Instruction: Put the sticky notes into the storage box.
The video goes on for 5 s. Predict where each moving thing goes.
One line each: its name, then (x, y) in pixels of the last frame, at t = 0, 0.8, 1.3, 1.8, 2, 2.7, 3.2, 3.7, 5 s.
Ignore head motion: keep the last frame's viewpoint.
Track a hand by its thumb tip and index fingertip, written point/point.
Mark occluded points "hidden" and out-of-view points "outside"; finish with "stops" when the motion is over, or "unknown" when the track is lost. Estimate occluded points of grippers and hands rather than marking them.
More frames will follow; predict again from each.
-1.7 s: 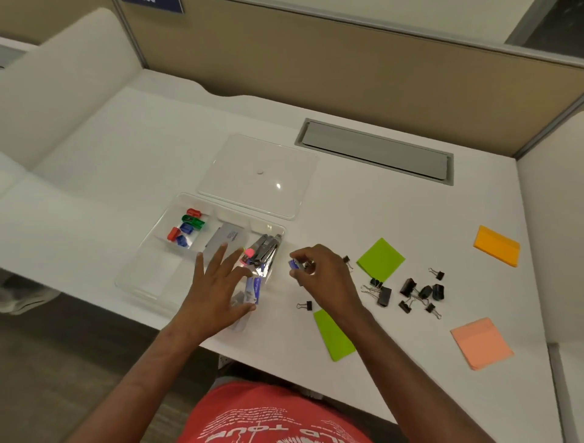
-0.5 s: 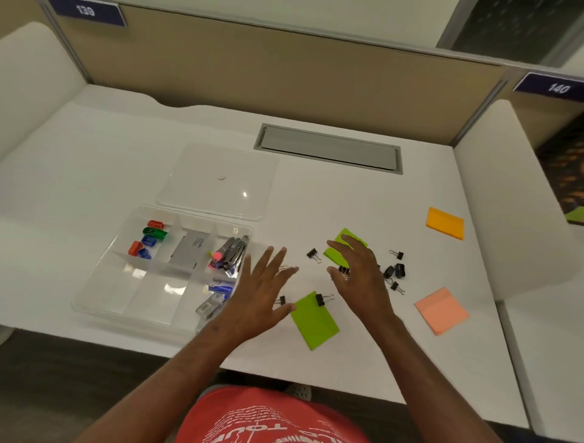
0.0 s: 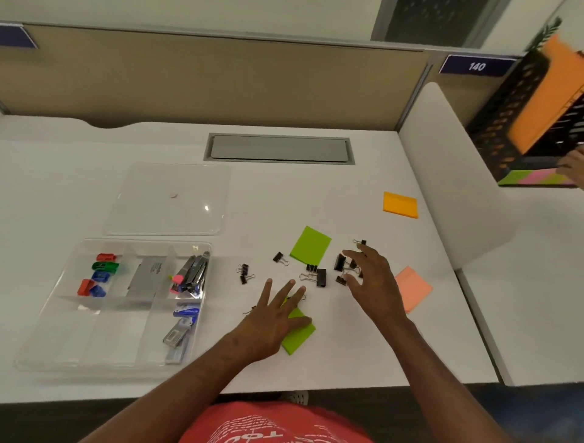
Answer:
green sticky note pad: (297, 332) (291, 341) (288, 286) (236, 282) (217, 282) (96, 291) (73, 338) stops
pink sticky note pad: (412, 288) (404, 302) (402, 290) (398, 294) (386, 293) (242, 258) (176, 271) (119, 325) (118, 334)
left hand: (276, 324)/(308, 313) (295, 330)/(296, 319) (292, 277)/(284, 270) (234, 266)/(229, 267) (216, 266)/(213, 268) (115, 272)/(120, 257) (98, 297)/(103, 295) (110, 286)/(114, 265) (122, 302)/(118, 305)
right hand: (348, 278)/(347, 253) (383, 287)/(388, 262) (400, 300)/(403, 267) (397, 287)/(398, 276) (387, 281)/(382, 275) (252, 245)/(255, 244) (185, 255)/(182, 256) (128, 291)/(125, 280) (235, 267)/(231, 252)

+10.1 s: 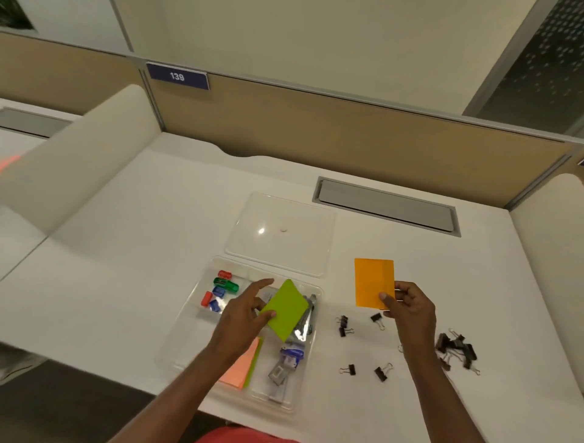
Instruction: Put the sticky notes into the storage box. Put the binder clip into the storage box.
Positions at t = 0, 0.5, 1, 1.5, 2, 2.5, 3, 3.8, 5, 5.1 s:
green sticky note pad: (285, 310) (239, 337) (230, 361) (248, 353) stops
orange sticky note pad: (374, 283) (329, 274) (306, 287) (245, 353) (240, 359) stops
left hand: (274, 313)/(274, 281) (230, 314)/(234, 313) (251, 340)/(255, 336) (239, 292)/(243, 290) (279, 310)/(286, 293) (308, 318)/(314, 288) (256, 340)/(244, 294) (253, 358)/(246, 302) (369, 352)/(371, 313) (386, 356)/(390, 318)
right hand: (382, 292)/(389, 286) (336, 285)/(343, 274) (313, 297)/(320, 287) (269, 339)/(276, 331) (333, 336)/(339, 320) (379, 345)/(386, 317) (346, 327)/(352, 296) (282, 330)/(297, 297) (392, 346)/(407, 320) (407, 352)/(424, 325)

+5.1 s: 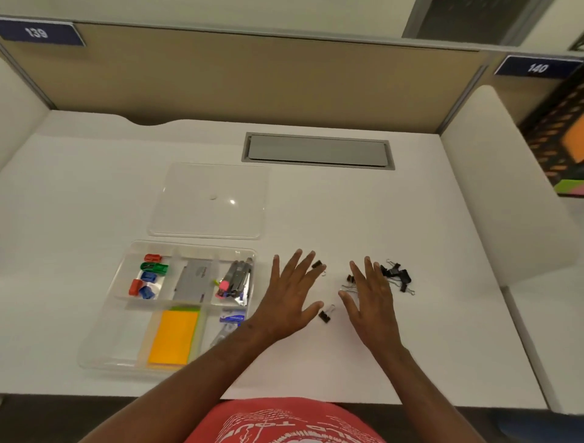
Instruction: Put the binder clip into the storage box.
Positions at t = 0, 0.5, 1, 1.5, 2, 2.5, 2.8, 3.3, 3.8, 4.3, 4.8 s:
small black binder clip: (318, 265) (318, 265) (318, 265) (318, 265) (320, 266) (318, 278) (312, 294) (245, 311) (143, 298) (109, 321) (115, 338)
small black binder clip: (351, 279) (351, 279) (344, 270) (313, 260) hidden hidden hidden hidden hidden hidden hidden
large black binder clip: (362, 290) (362, 290) (362, 290) (362, 287) (415, 273) hidden hidden hidden hidden hidden (141, 314)
medium black binder clip: (325, 316) (325, 316) (325, 316) (325, 316) (325, 316) (325, 316) (325, 316) (320, 309) (246, 278) (137, 304) hidden
left hand: (321, 301)/(321, 264) (353, 289)/(353, 266) (342, 274)/(339, 267) (311, 261)/(312, 253) (329, 260)/(315, 258) (318, 276)/(311, 273) (308, 289)/(300, 289) (244, 303)/(245, 311) (133, 293)/(139, 295) (110, 300)/(116, 294) (98, 289)/(109, 286)
right hand: (343, 291)/(356, 263) (398, 306)/(411, 277) (374, 297)/(373, 274) (357, 293)/(357, 278) (429, 257)/(415, 268) (348, 299)/(353, 296) (329, 320)/(328, 304) (324, 315)/(318, 304) (239, 286)/(240, 279) (123, 308)/(131, 299) (123, 293)/(128, 285)

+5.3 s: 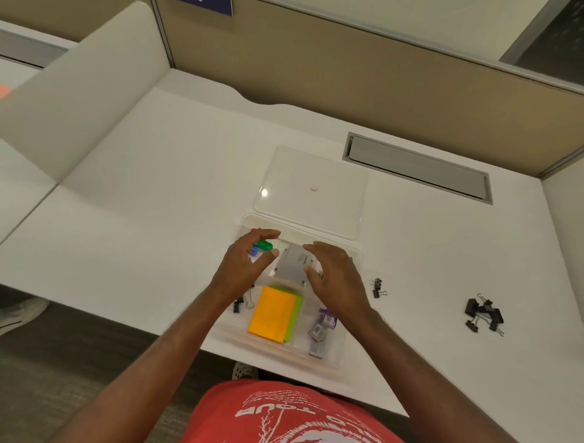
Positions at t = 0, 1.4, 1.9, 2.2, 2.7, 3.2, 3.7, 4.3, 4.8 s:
black binder clip: hidden hidden (499, 311) (492, 309) (488, 298) (454, 293) (330, 249) hidden hidden
black binder clip: (497, 315) (497, 315) (497, 315) (497, 315) (497, 315) (478, 297) (357, 256) (266, 259) (266, 259)
left hand: (275, 250)/(277, 233) (453, 318)/(458, 282) (488, 321)/(490, 295) (497, 316)/(486, 297) (485, 296)/(479, 292) (447, 290)/(444, 285) (324, 248)/(321, 243) (257, 237)/(252, 219) (344, 257)/(342, 221)
right hand: (307, 268)/(308, 245) (460, 321)/(471, 298) (500, 347)/(510, 325) (514, 347)/(522, 327) (507, 321)/(511, 307) (487, 303)/(489, 291) (364, 260)/(363, 250) (281, 242)/(280, 226) (358, 259)/(371, 232)

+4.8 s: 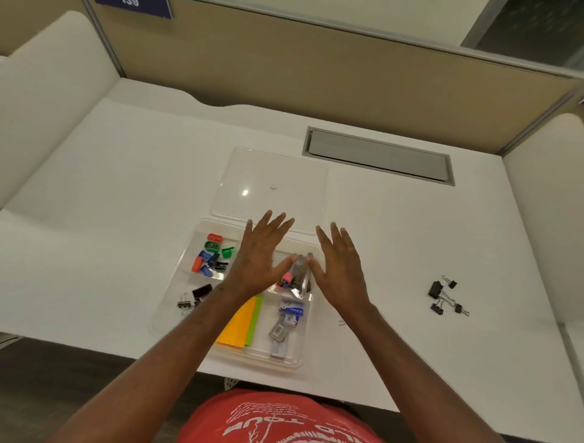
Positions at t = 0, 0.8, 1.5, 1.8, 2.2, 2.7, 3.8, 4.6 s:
large black binder clip: (435, 290) (435, 290) (436, 287) (432, 283) (438, 272) (424, 320) (398, 316) hidden
small black binder clip: (452, 284) (452, 284) (452, 284) (453, 284) (460, 287) (497, 326) hidden hidden
small black binder clip: (437, 309) (437, 309) (437, 309) (437, 309) (437, 309) (437, 309) (412, 281) (299, 258)
small black binder clip: (459, 309) (459, 309) (459, 309) (459, 309) (459, 309) (459, 309) (451, 280) (338, 261)
left hand: (294, 254)/(289, 218) (418, 297)/(423, 265) (440, 296)/(435, 276) (439, 292)/(428, 272) (444, 281)/(438, 269) (458, 300)/(447, 302) (427, 289)/(420, 287) (301, 266)/(295, 263)
right hand: (310, 254)/(323, 226) (434, 296)/(449, 272) (477, 297)/(482, 278) (459, 290)/(458, 277) (473, 289)/(466, 283) (498, 298)/(494, 304) (457, 287)/(456, 285) (339, 267)/(340, 267)

